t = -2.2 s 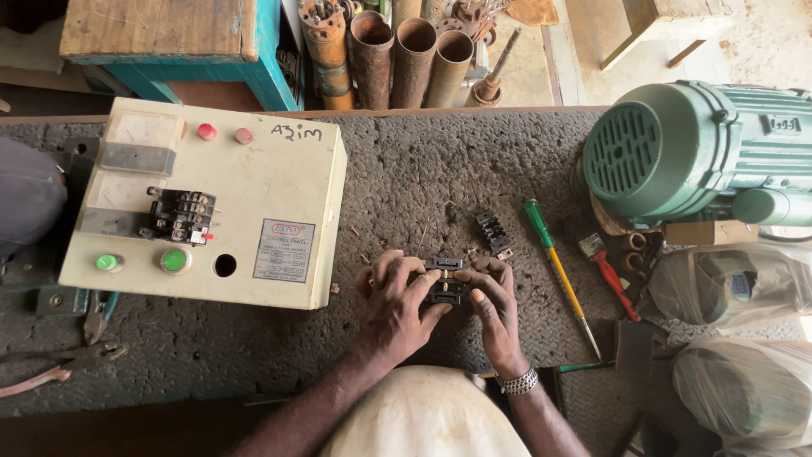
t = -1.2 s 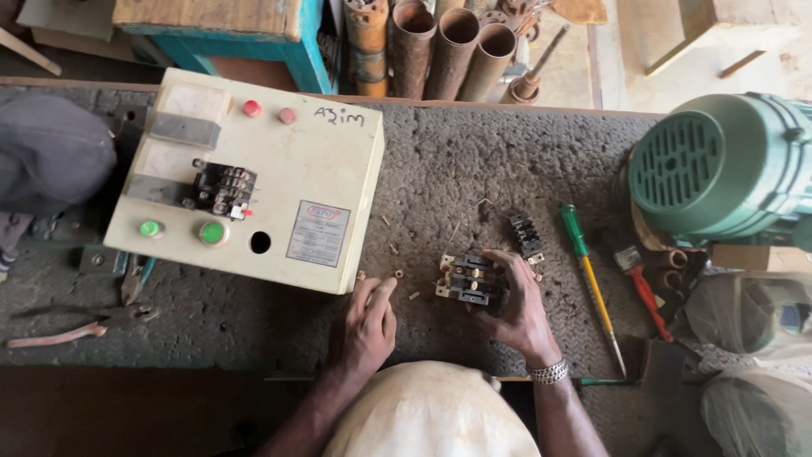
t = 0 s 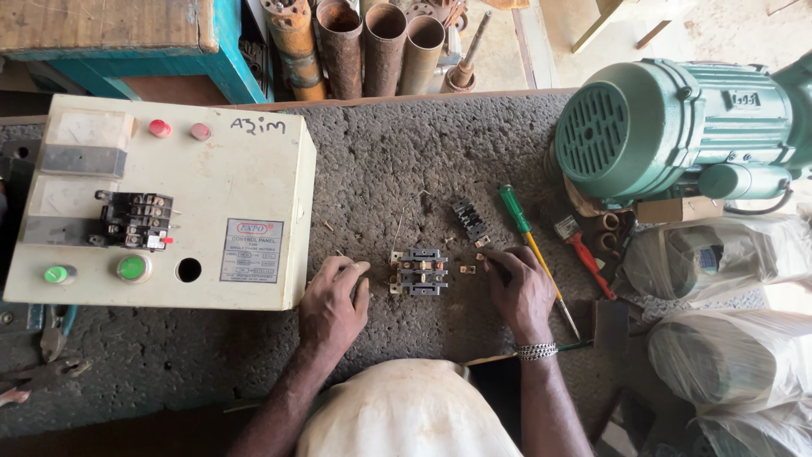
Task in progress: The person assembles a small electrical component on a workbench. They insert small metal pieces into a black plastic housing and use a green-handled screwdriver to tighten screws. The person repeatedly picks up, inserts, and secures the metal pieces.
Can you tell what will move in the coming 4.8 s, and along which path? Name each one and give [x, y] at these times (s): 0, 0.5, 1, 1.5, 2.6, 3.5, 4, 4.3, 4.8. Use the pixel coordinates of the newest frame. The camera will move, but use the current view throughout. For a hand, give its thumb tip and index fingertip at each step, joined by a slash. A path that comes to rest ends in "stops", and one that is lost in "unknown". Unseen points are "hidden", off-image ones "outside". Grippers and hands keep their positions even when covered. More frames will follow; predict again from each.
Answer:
small metal contact piece: [481, 256] [492, 266] [429, 284] [423, 281] [419, 285] hidden hidden hidden hidden
left hand: [364, 283]/[361, 267] [370, 283]/[371, 269] [407, 292]/[403, 277] [411, 305]/[403, 281] [416, 310]/[407, 282] [420, 310]/[410, 279] [421, 312]/[408, 278] [425, 309]/[412, 277] [421, 298]/[411, 273]
right hand: [486, 266]/[490, 254] [489, 264]/[495, 258] [439, 296]/[441, 283] [432, 289]/[439, 281] [435, 284]/[434, 278] stops

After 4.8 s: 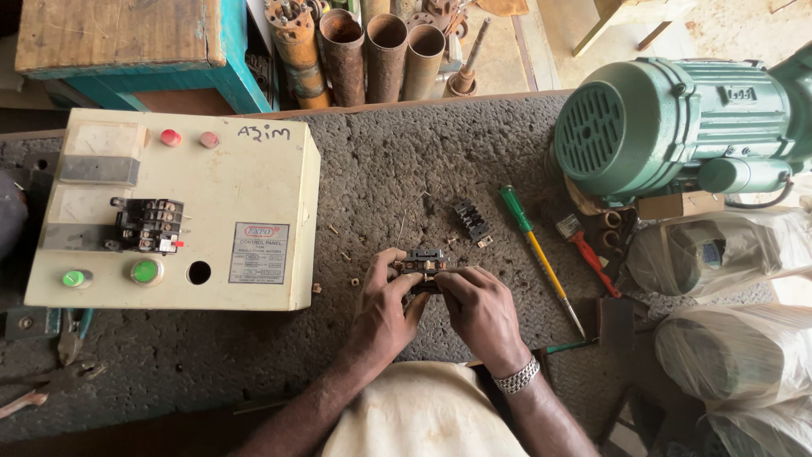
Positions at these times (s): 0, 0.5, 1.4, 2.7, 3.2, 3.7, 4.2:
right hand: [442, 289]/[438, 278] [444, 290]/[439, 281] [442, 295]/[434, 277] [450, 283]/[442, 276] [451, 285]/[439, 271] [454, 283]/[437, 272] [459, 288]/[460, 278]

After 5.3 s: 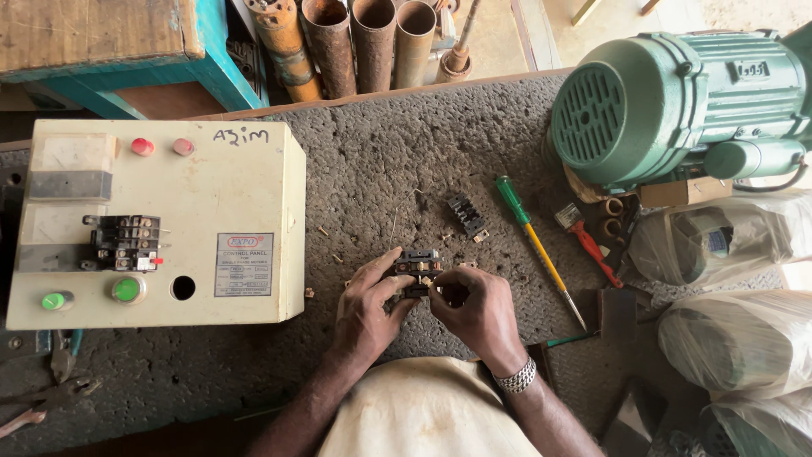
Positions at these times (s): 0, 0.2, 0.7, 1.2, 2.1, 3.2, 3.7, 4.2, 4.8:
black plastic contactor housing: [417, 273] [417, 273] [416, 273] [415, 272] [416, 271] [416, 270] [416, 273] [417, 271] [415, 291]
small metal contact piece: [426, 281] [426, 281] [423, 280] [423, 279] [425, 279] hidden [429, 322] [446, 278] [481, 304]
left hand: [412, 304]/[408, 278] [414, 304]/[409, 280] [417, 303]/[410, 279] [414, 303]/[410, 277] [413, 302]/[410, 279] [404, 297]/[407, 275] [429, 330]/[421, 324] [410, 316]/[396, 249] [389, 332]/[415, 242]
right hand: [434, 292]/[440, 283] [433, 292]/[438, 283] [433, 284]/[433, 278] [430, 280]/[428, 274] [436, 286]/[435, 277] [445, 280]/[440, 276] [434, 338]/[428, 319] [457, 284]/[456, 277] [497, 314]/[494, 303]

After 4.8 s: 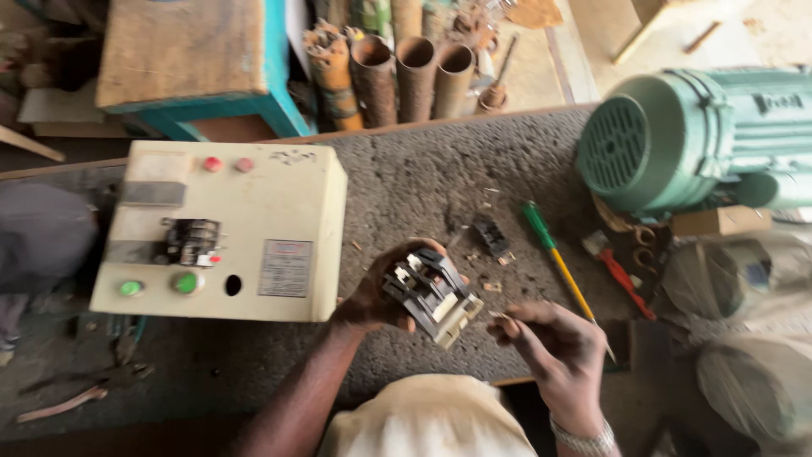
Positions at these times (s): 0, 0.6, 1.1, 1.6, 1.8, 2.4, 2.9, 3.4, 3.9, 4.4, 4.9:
black plastic contactor housing: [431, 294] [430, 307] [426, 306] [426, 311] [427, 312] [430, 316] [434, 321] [446, 316] [451, 315] stops
small metal contact piece: [497, 316] [468, 336] [433, 310] [435, 312] [438, 316] [439, 322] [444, 330] [457, 320] [464, 320] [470, 318] [475, 314]
left hand: [405, 331]/[436, 252] [413, 358]/[439, 257] [420, 357]/[454, 276] [419, 359]/[459, 279] [421, 360]/[461, 281] [421, 367]/[463, 286] [420, 371]/[467, 295] [448, 356]/[466, 284] [450, 335]/[451, 268] [430, 324]/[455, 275] [434, 313]/[459, 272]
right hand: [512, 327]/[510, 316] [474, 345]/[476, 332] [447, 332]/[448, 313] [452, 329]/[452, 316] [455, 335]/[452, 322] [456, 342]/[456, 328] [456, 351]/[460, 339] [472, 346]/[472, 334] [476, 335]/[473, 321] [480, 327]/[479, 315] [481, 319]/[484, 304]

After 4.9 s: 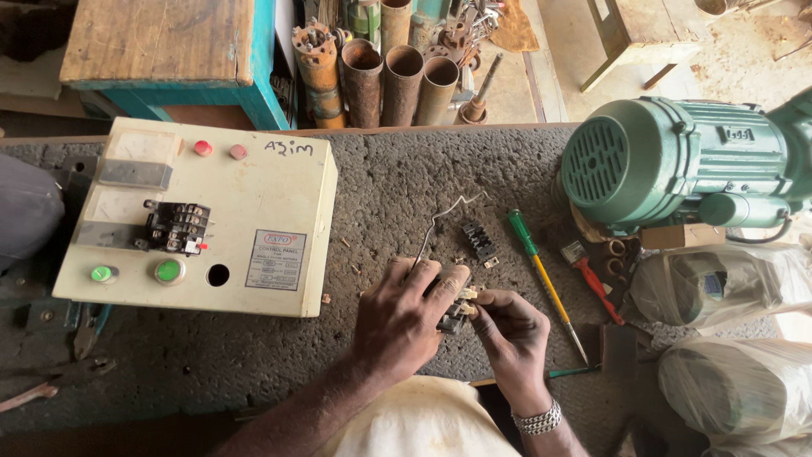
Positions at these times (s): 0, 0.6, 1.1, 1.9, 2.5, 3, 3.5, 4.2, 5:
black plastic contactor housing: [453, 308] [451, 306] [439, 294] [421, 290] stops
small metal contact piece: [467, 308] [462, 312] [442, 300] [426, 295] stops
small metal contact piece: [491, 261] [491, 261] [491, 261] [491, 261] [491, 261] [491, 261] [496, 269] [454, 296] [448, 288]
left hand: [429, 306]/[457, 266] [446, 330]/[453, 271] [451, 316]/[439, 268] [429, 321]/[420, 255] [419, 317]/[414, 290] [423, 316]/[411, 259] stops
right hand: [472, 313]/[476, 299] [473, 315]/[480, 302] [456, 317]/[478, 280] [435, 314]/[449, 281] [429, 320]/[435, 292] [507, 277]/[507, 265] [489, 270]/[496, 265] [453, 294]/[454, 290] [444, 291]/[450, 273]

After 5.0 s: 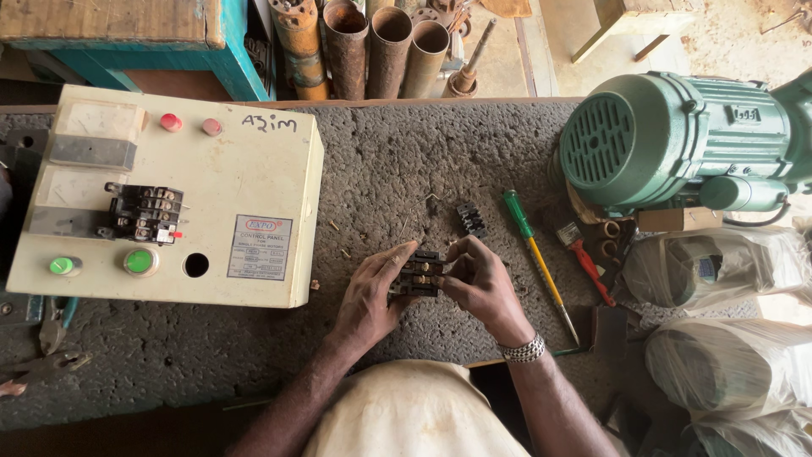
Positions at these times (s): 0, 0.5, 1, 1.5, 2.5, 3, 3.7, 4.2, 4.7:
small metal contact piece: [444, 275] [454, 274] [451, 280] [450, 281] [480, 266] [494, 259] [443, 292] [446, 302] [449, 309]
left hand: [420, 299]/[411, 243] [416, 298]/[412, 242] [417, 300]/[412, 243] [415, 301]/[413, 242] [368, 280]/[370, 236] [348, 275]/[350, 268] [429, 299]/[433, 287] [439, 307]/[440, 293] [443, 318]/[445, 303]
right hand: [442, 280]/[448, 261] [450, 279]/[457, 274] [460, 292]/[450, 280] [458, 290]/[450, 279] [462, 250]/[455, 234] [497, 263]/[497, 255] [456, 307]/[456, 297] [447, 312]/[450, 301] [450, 319]/[454, 310]

